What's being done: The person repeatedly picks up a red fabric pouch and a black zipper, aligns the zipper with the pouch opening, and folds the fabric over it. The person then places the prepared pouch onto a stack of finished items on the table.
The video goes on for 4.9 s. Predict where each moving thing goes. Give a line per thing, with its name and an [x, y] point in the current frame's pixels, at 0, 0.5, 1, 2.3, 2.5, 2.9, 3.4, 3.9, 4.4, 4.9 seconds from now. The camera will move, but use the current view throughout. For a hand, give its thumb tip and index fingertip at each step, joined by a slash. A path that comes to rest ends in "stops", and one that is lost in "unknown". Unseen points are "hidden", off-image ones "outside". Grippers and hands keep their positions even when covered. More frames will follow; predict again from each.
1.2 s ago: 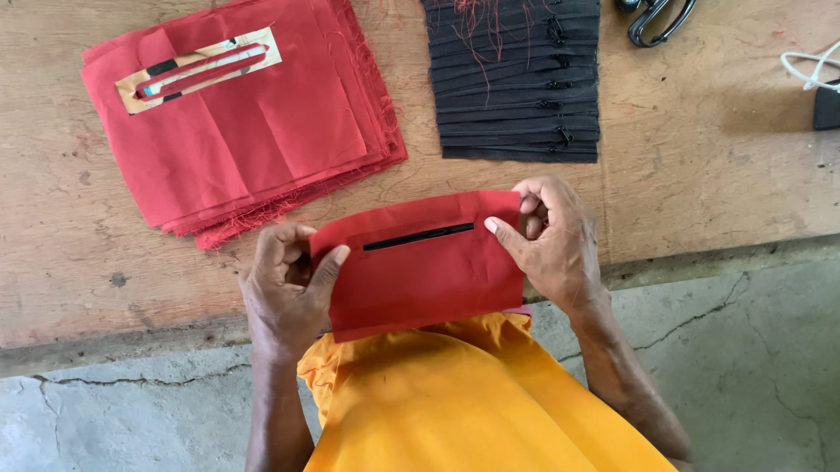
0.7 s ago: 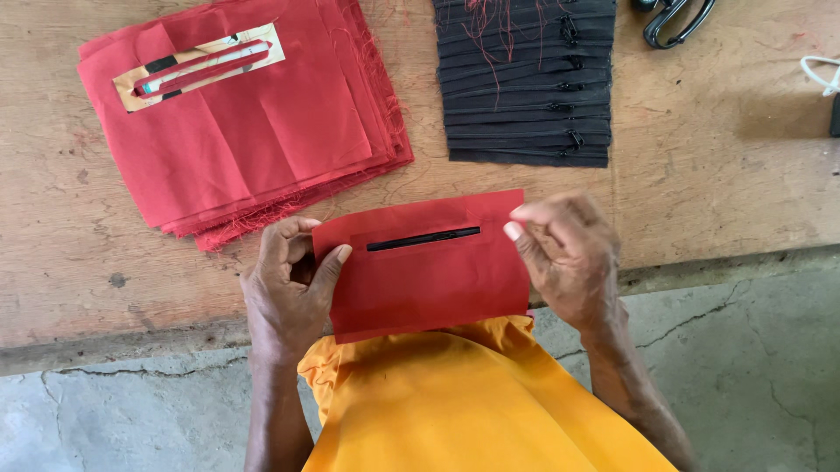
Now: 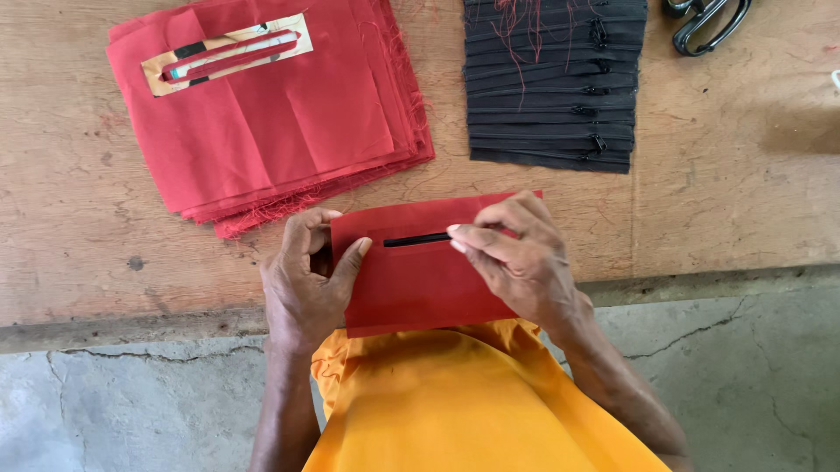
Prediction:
red fabric pouch with black zipper: [438, 265] [433, 265] [436, 262] [434, 257] [435, 257] [445, 254] [446, 251] [462, 253] [469, 258] [467, 270]
left hand: [365, 240]/[334, 214] [365, 240]/[330, 204] [368, 243]/[328, 192] [368, 250]/[383, 229] [409, 238]/[418, 226] [413, 236]/[412, 226] [361, 241]/[360, 226] [421, 206]/[413, 202] [425, 224]/[423, 217] [465, 237]/[472, 235]
right hand: [452, 242]/[450, 231] [428, 241]/[428, 234] [430, 239]/[430, 232] [432, 235]/[427, 222] [450, 233]/[440, 217] [468, 228]/[466, 209] [518, 224]/[520, 209] [545, 225]/[628, 133] [521, 219]/[539, 161] [507, 217]/[499, 209]

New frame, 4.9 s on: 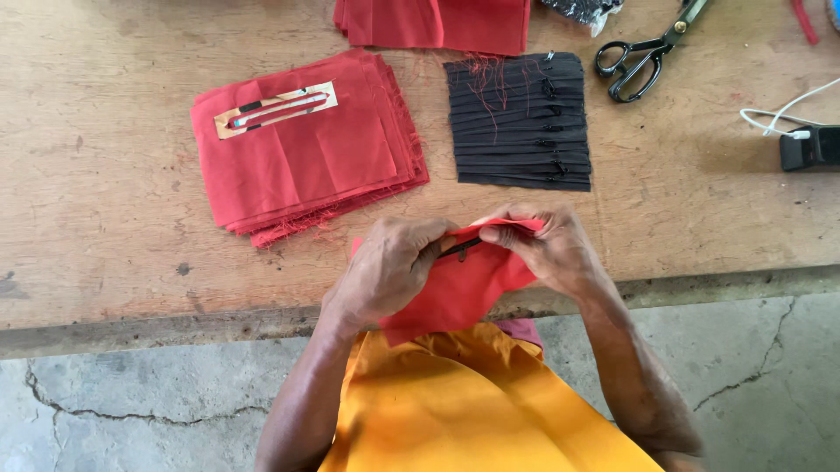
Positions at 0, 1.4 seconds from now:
red fabric pouch with black zipper: [451, 277] [477, 270]
left hand: [445, 244]/[451, 242] [404, 252]/[392, 246]
right hand: [481, 236]/[476, 232] [543, 240]/[540, 227]

